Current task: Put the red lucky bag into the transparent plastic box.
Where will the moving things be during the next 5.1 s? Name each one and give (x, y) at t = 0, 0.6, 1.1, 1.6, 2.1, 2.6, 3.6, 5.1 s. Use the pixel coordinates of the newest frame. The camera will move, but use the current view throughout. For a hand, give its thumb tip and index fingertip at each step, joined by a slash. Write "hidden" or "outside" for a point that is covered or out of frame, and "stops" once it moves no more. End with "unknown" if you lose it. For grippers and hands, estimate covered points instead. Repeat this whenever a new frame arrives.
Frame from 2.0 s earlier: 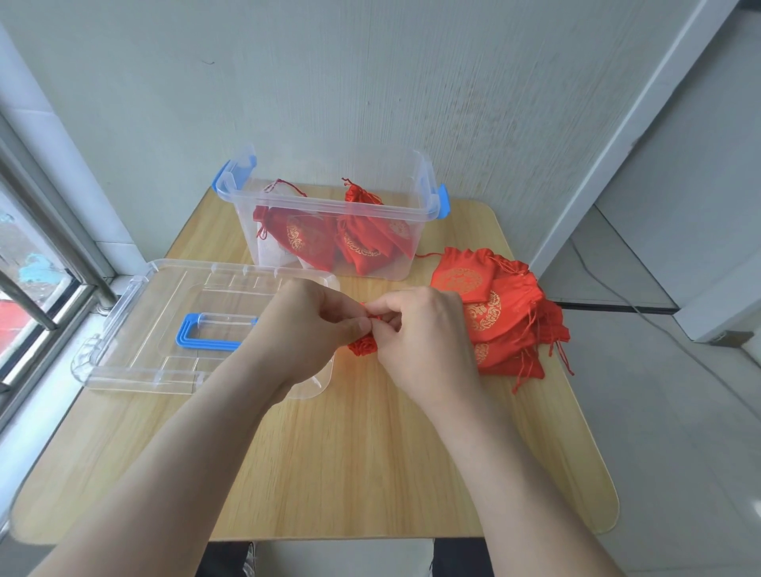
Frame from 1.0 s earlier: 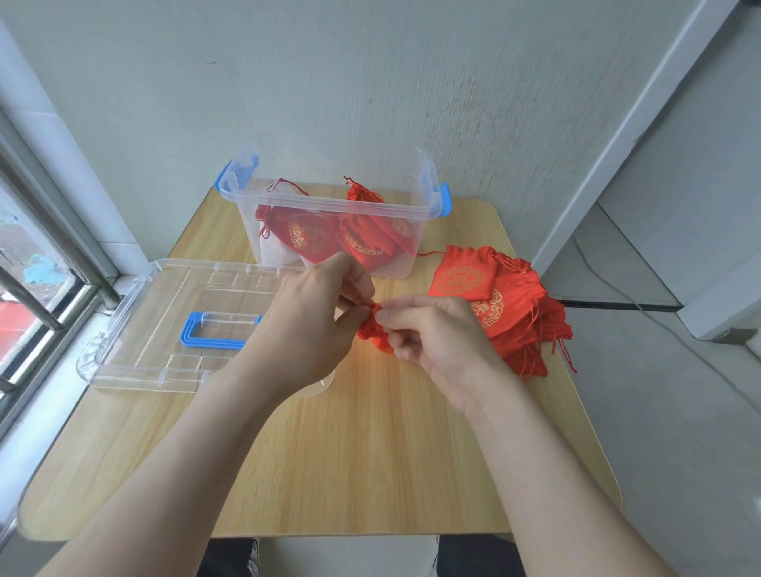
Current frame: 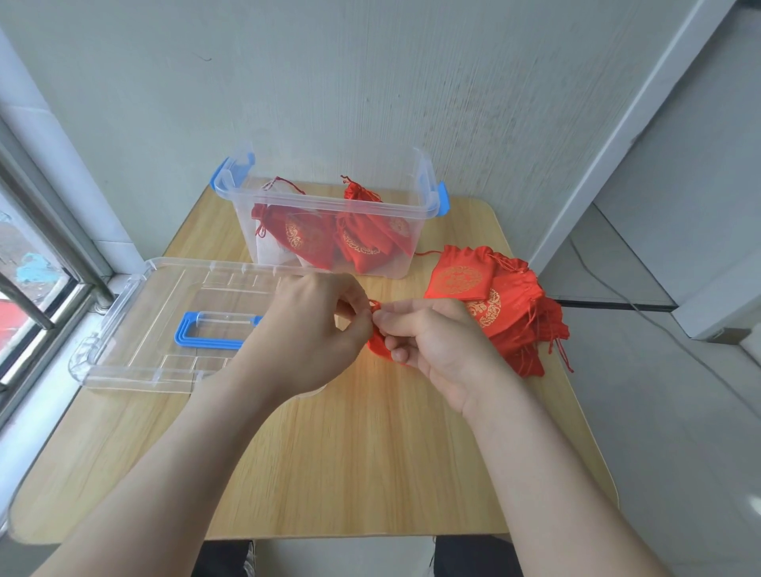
red drawstring lucky bag with gold emblem: (379, 339) (376, 337) (374, 335) (370, 344) (366, 334) (370, 327) (385, 189) hidden
left hand: (368, 310)/(366, 324) (354, 279)/(337, 320) (377, 264)/(364, 313) (360, 284)/(341, 318) (357, 291)/(344, 321) (354, 299)/(342, 337) (293, 266)/(298, 295) (364, 320)/(377, 315)
right hand: (373, 322)/(371, 320) (375, 314)/(373, 312) (374, 312)/(371, 311) (367, 325)/(365, 313) (381, 323)/(377, 324) (390, 313)/(392, 315) (378, 199)/(390, 193) (441, 310)/(458, 282)

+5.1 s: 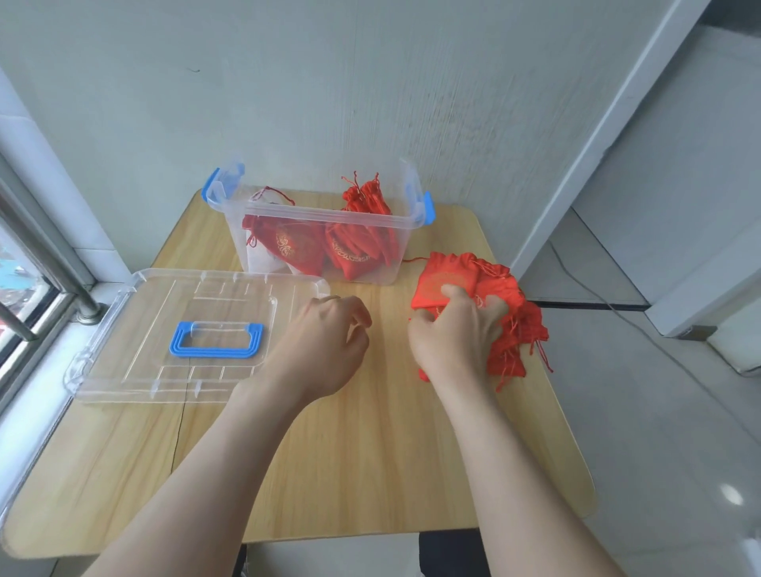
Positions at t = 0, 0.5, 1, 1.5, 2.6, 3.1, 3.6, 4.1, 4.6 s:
red drawstring lucky bag with gold emblem: (447, 281) (429, 289) (376, 315) (366, 302) (361, 280) (358, 297) (366, 315) (373, 311) (358, 328)
left hand: (356, 327)/(368, 321) (366, 323)/(380, 321) (356, 280)/(364, 299) (336, 258)/(354, 272) (311, 244)/(336, 254) (297, 252)/(318, 243) (289, 260)/(300, 251) (271, 267)/(290, 258) (323, 270)/(350, 262)
right hand: (429, 315)/(445, 288) (434, 291)/(447, 281) (404, 339)/(392, 332) (389, 280)/(383, 288) (428, 260)/(396, 263) (426, 264)/(405, 259) (448, 277)/(425, 279) (449, 264)/(413, 269) (367, 291)/(362, 274)

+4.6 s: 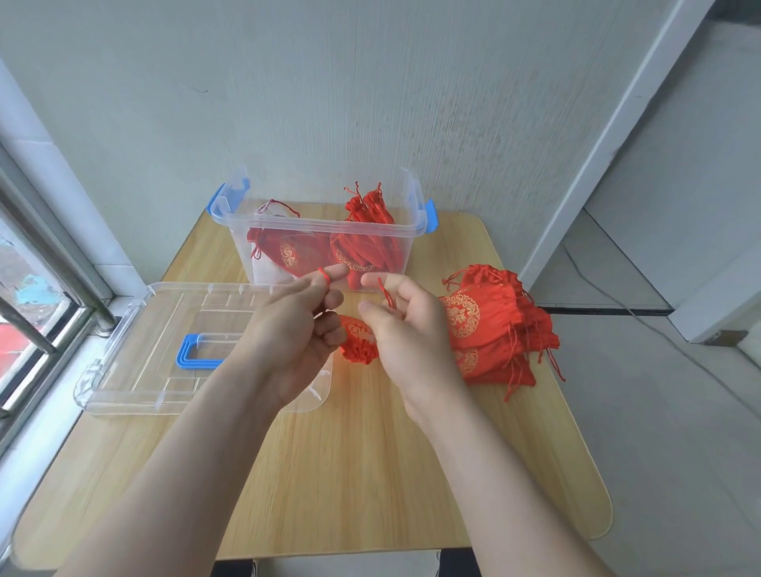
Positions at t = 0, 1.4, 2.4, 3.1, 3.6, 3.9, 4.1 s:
red drawstring lucky bag with gold emblem: (358, 339) (370, 357) (361, 355) (370, 335) (367, 333) (375, 320) (376, 322)
left hand: (323, 281)/(349, 272) (361, 343)/(358, 367) (347, 348)/(352, 358) (354, 335)/(375, 321) (350, 311)/(345, 331) (333, 317)/(330, 333) (327, 323)/(328, 336)
right hand: (366, 302)/(361, 285) (377, 298)/(354, 302) (362, 334)/(348, 332) (372, 323)/(369, 331) (374, 332)/(369, 336) (396, 334)/(386, 344) (406, 347)/(389, 349)

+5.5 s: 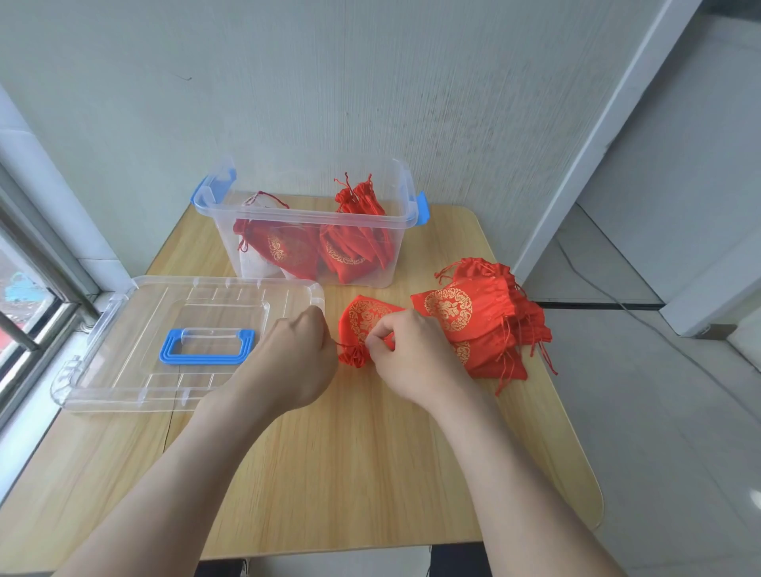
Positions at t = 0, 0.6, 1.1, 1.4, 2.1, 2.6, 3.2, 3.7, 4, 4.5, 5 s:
red drawstring lucky bag with gold emblem: (364, 325) (358, 328) (355, 337) (354, 336) (350, 347) (351, 345) (356, 345) (343, 329) (355, 329) (339, 318) (338, 321)
left hand: (314, 336)/(315, 347) (341, 328)/(328, 344) (362, 320)/(339, 347) (360, 335)/(335, 348) (353, 300)/(332, 343) (345, 309)/(337, 346) (351, 325)/(352, 338) (338, 350)/(341, 365) (355, 366)/(356, 376) (336, 328)/(342, 343) (338, 341)/(345, 351)
right hand: (376, 336)/(371, 352) (364, 330)/(373, 350) (358, 345)/(345, 335) (367, 336)/(353, 341) (357, 324)/(352, 327) (349, 323)/(347, 320) (359, 318)/(362, 331) (376, 316)/(369, 319) (371, 310)/(361, 309) (341, 357)/(339, 329) (351, 333)/(339, 324)

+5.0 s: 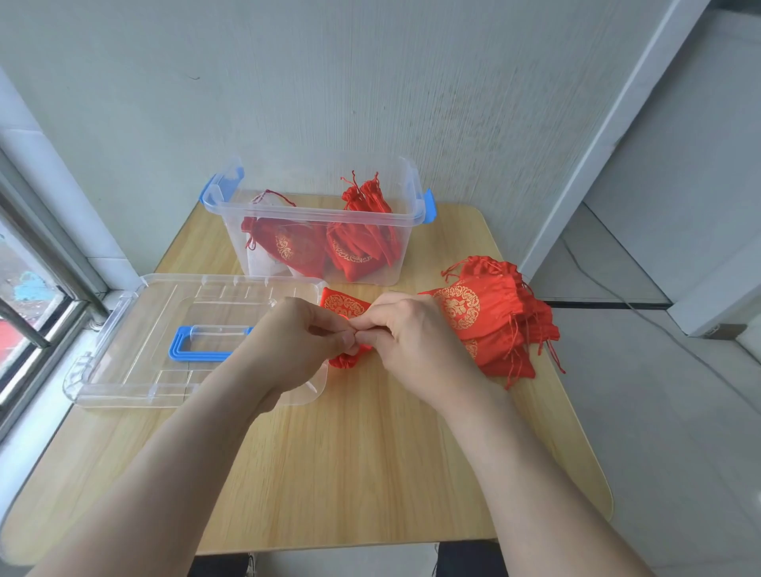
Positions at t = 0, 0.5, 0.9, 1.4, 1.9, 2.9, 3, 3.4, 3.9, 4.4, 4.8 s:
red drawstring lucky bag with gold emblem: (346, 319) (354, 311) (369, 315) (384, 358) (389, 362) (381, 363) (383, 364) (382, 365) (373, 364) (371, 360) (361, 342)
left hand: (346, 338)/(353, 348) (357, 334)/(339, 309) (337, 329)/(352, 316) (366, 318)/(369, 313) (362, 325)/(359, 333) (324, 282)/(324, 326) (359, 285)/(331, 334) (347, 299)/(325, 333) (336, 309)/(325, 318) (358, 323)/(351, 335) (336, 310)/(330, 327)
right hand: (359, 330)/(347, 322) (369, 327)/(353, 333) (368, 334)/(364, 332) (375, 330)/(368, 324) (367, 330)/(364, 326) (366, 334)/(364, 329) (366, 334)/(360, 330) (363, 339)/(356, 333) (372, 341)/(366, 346) (367, 334)/(369, 345) (369, 316)/(370, 326)

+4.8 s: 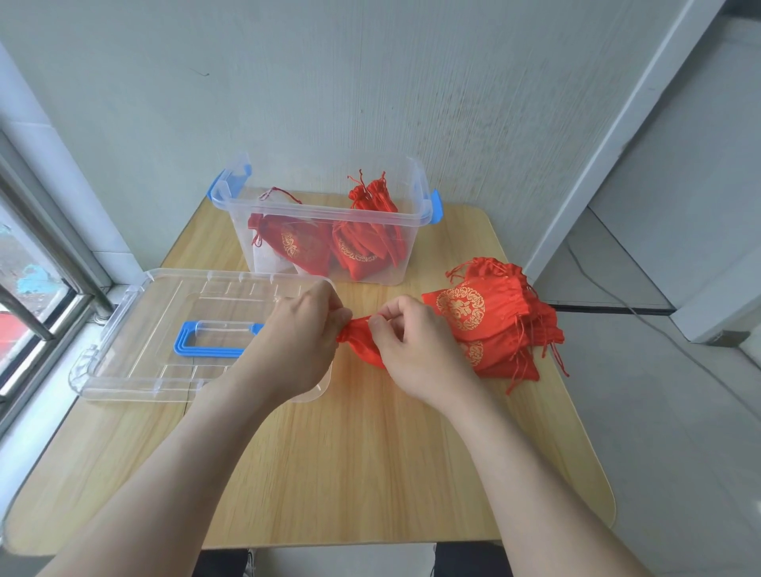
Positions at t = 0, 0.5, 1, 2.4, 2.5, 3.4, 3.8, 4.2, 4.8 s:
red drawstring lucky bag with gold emblem: (365, 341) (352, 342) (358, 352) (323, 163) (331, 175) (359, 243) stops
red drawstring lucky bag with gold emblem: (473, 305) (473, 305) (473, 305) (473, 305) (473, 305) (473, 305) (459, 306) (428, 296) (394, 320)
left hand: (342, 309)/(335, 325) (324, 298)/(318, 318) (329, 303)/(328, 306) (328, 297)/(325, 314) (328, 300)/(328, 312) (366, 329)/(371, 330) (388, 329)/(395, 324) (372, 288)/(380, 281) (373, 262)/(365, 305)
right hand: (374, 316)/(375, 325) (362, 340)/(373, 341) (366, 345)/(377, 351) (337, 153)/(328, 169) (336, 169)/(338, 180) (446, 303)/(437, 286) (481, 303)/(498, 280) (450, 284)/(446, 240) (419, 274)/(417, 233)

